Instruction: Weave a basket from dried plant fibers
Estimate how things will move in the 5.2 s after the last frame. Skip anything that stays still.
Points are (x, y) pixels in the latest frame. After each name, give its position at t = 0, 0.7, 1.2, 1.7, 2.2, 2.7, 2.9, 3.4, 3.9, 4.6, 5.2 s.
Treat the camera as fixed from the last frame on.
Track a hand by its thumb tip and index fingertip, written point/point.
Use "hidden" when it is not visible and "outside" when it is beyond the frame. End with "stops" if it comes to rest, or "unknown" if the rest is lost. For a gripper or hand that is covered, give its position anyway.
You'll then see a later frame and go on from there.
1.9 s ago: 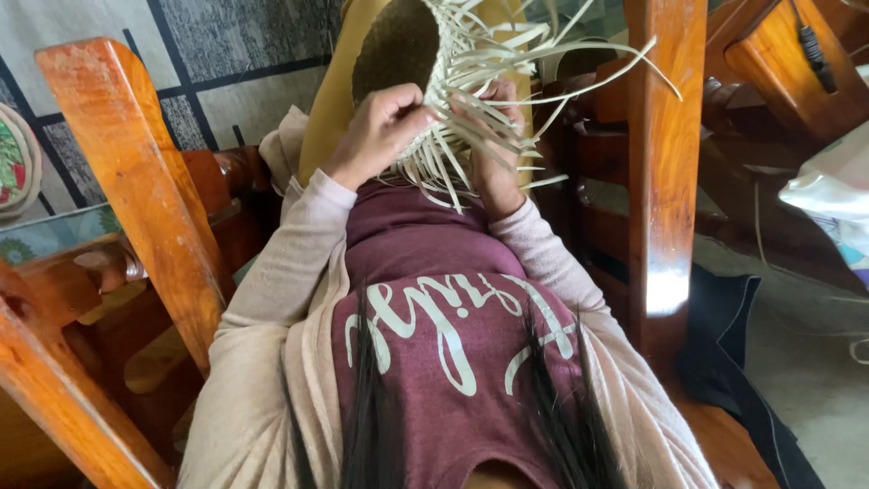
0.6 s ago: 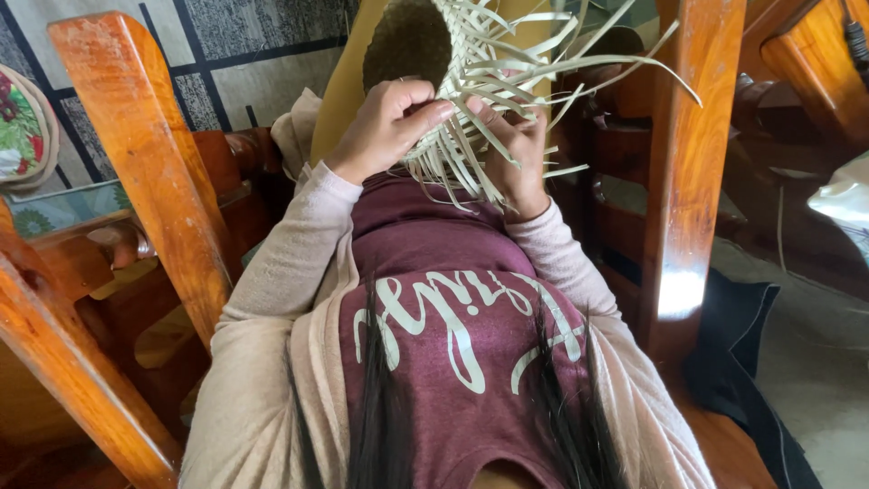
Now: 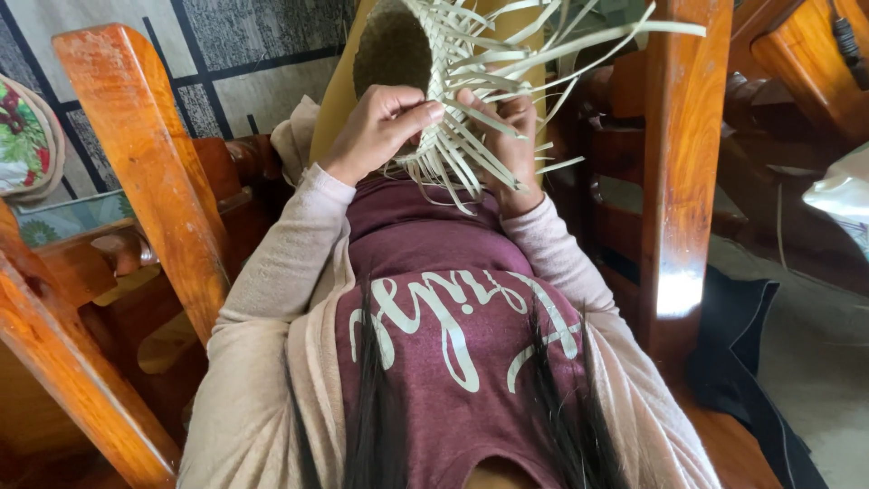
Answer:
partly woven pale straw basket: (437, 71) (445, 74) (446, 79) (439, 82) (442, 80) (441, 79) (440, 81) (441, 83) (444, 74) (450, 71) (468, 51)
left hand: (443, 116)/(416, 140) (450, 109)/(429, 131) (452, 116)/(418, 142) (444, 107)/(423, 141) (454, 120)/(421, 143) (460, 129)/(446, 141) (462, 129)/(439, 147) (450, 123)/(441, 147) (462, 106)/(423, 126) (475, 98)/(449, 124) (443, 71)/(420, 104)
right hand: (462, 97)/(479, 72) (459, 107)/(463, 95) (467, 100)/(477, 89) (456, 102)/(472, 78) (477, 94)/(498, 78) (507, 105)/(497, 71) (485, 98)/(491, 71) (479, 91)/(484, 85) (465, 103)/(466, 94) (487, 88)/(486, 76) (457, 95)/(458, 70)

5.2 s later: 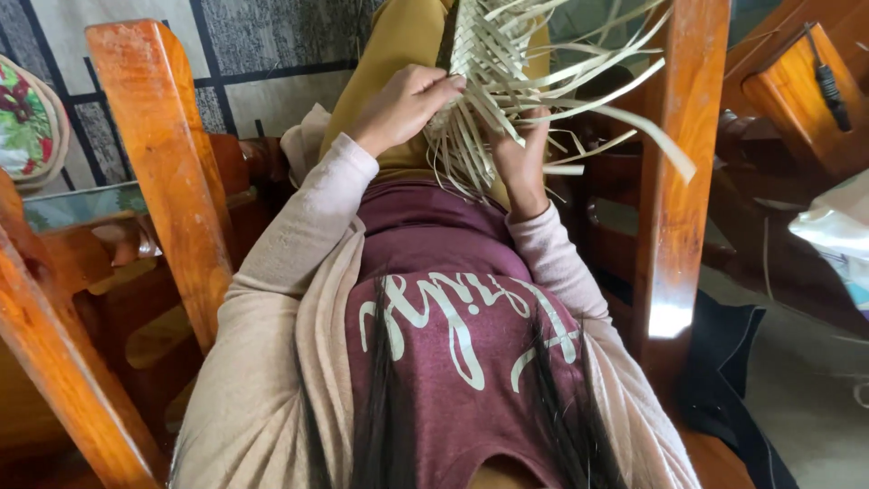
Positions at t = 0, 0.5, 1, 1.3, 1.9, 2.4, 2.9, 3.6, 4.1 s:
partly woven pale straw basket: (486, 65) (483, 64) (482, 73) (470, 78) (476, 74) (468, 70) stops
left hand: (461, 83)/(436, 113) (466, 90)/(429, 103) (471, 100)/(430, 110) (463, 105)/(422, 117) (467, 93)/(449, 109) (463, 96)/(427, 112) (469, 93)/(436, 113) stops
right hand: (474, 105)/(476, 82) (481, 112)/(479, 85) (487, 136)/(538, 101) (481, 118)/(512, 89) (496, 98)/(518, 86) (484, 112)/(498, 90) (475, 114)/(486, 89) (473, 107)/(491, 83) (488, 98)/(497, 79)

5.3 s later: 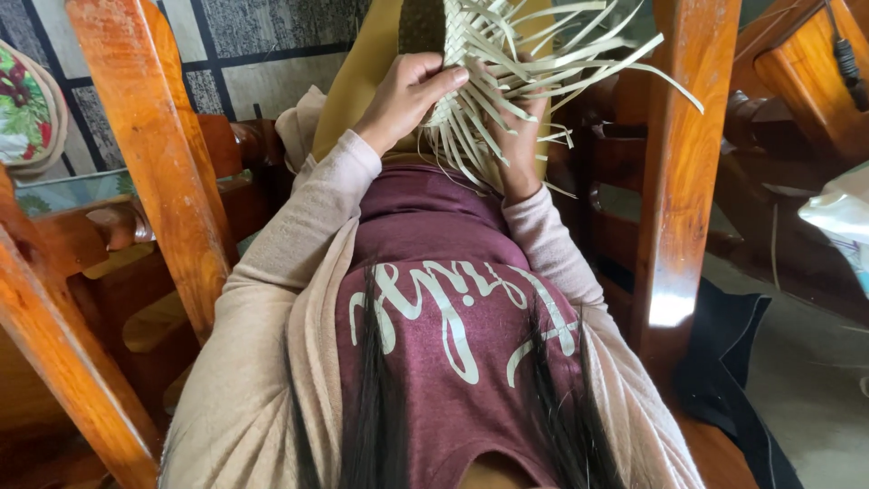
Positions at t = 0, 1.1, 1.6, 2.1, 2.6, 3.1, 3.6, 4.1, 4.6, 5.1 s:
left hand: (468, 76)/(446, 98) (467, 104)/(429, 111) (476, 93)/(470, 103) (458, 120)/(443, 117) (450, 110)/(430, 118) (463, 112)/(443, 113) (462, 105)/(437, 115) (455, 90)/(441, 109) (456, 89)/(440, 103) (452, 113)/(449, 111)
right hand: (489, 88)/(520, 54) (477, 84)/(485, 67) (481, 83)/(482, 71) (483, 92)/(502, 65) (481, 89)/(514, 57) (479, 94)/(499, 76) (483, 92)/(514, 69) (483, 106)/(483, 88) (472, 78)/(482, 64) (477, 95)/(508, 47)

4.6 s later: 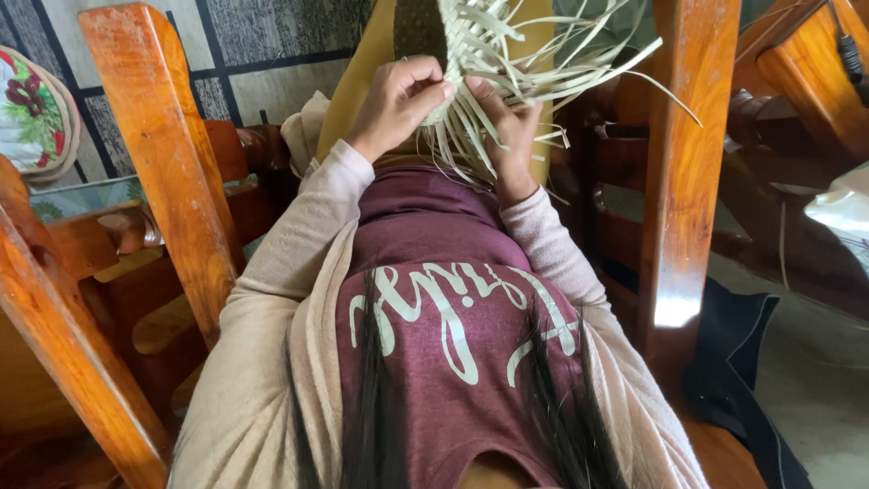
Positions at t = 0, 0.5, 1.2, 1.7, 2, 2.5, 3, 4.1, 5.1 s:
left hand: (452, 89)/(436, 103) (448, 112)/(446, 110) (446, 111)/(431, 114) (437, 116)/(414, 119) (437, 111)/(416, 106) (432, 112)/(420, 112) (437, 81)/(407, 105) (450, 103)/(435, 116) (463, 104)/(439, 123)
right hand: (467, 77)/(476, 63) (472, 94)/(502, 46) (479, 96)/(504, 72) (494, 93)/(509, 62) (487, 77)/(498, 54) (463, 66)/(471, 60) (456, 88)/(466, 64) (473, 96)/(494, 82) (483, 84)/(522, 68)

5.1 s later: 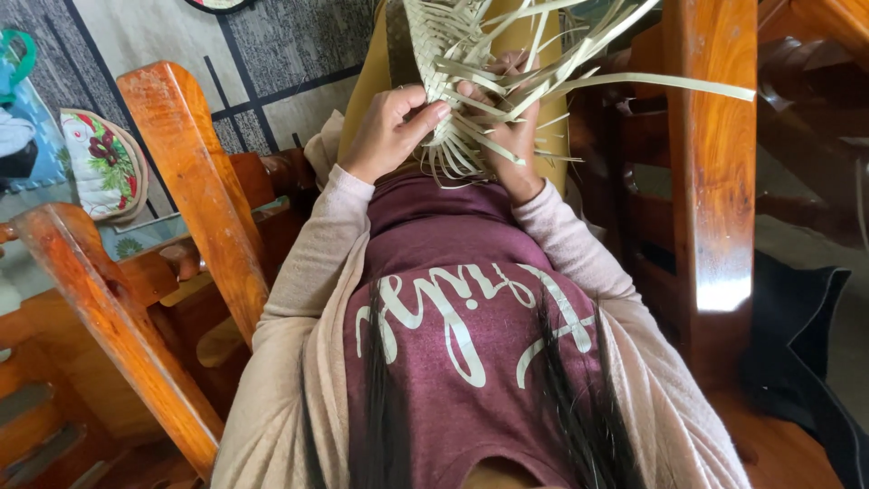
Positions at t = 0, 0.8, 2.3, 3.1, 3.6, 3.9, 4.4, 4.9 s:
partly woven pale straw basket: (440, 62) (434, 66) (440, 71) (431, 69) (424, 70) (423, 72) stops
left hand: (449, 107)/(429, 129) (429, 102)/(422, 132) (453, 118)/(459, 101) (450, 109)/(409, 124) (446, 109)/(410, 126) (445, 112)/(417, 128) (432, 102)/(434, 126) (439, 115)/(416, 137)
right hand: (463, 85)/(500, 62) (462, 81)/(495, 46) (470, 89)/(505, 45) (453, 92)/(515, 59) (453, 99)/(469, 67) (444, 93)/(494, 34) (447, 95)/(458, 52) (450, 96)/(470, 70)

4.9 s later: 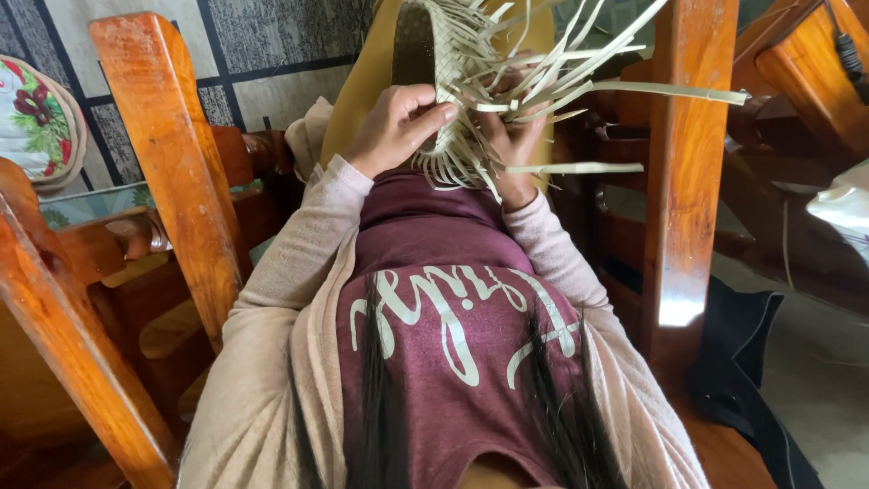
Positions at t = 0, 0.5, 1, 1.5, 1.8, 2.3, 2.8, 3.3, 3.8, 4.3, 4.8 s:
partly woven pale straw basket: (448, 73) (460, 59) (488, 49) (479, 54) (466, 55) (462, 58) (466, 48) (457, 49) (461, 36) (446, 12) (471, 20)
left hand: (455, 113)/(428, 132) (462, 104)/(430, 56) (487, 68)/outside (483, 64)/(473, 5) (475, 72)/(462, 14) (469, 80)/(464, 21) (480, 92)/(496, 57) (465, 94)/(475, 79) (484, 80)/(491, 73) (459, 35)/outside (487, 69)/(493, 44)
right hand: (474, 95)/(499, 72) (488, 94)/(509, 61) (493, 103)/(546, 56) (487, 93)/(527, 56) (479, 89)/(504, 91) (479, 92)/(516, 51) (499, 88)/(550, 39) (484, 96)/(536, 36) (476, 107)/(533, 39) (675, 55)/(686, 37) (543, 47)/(553, 6)

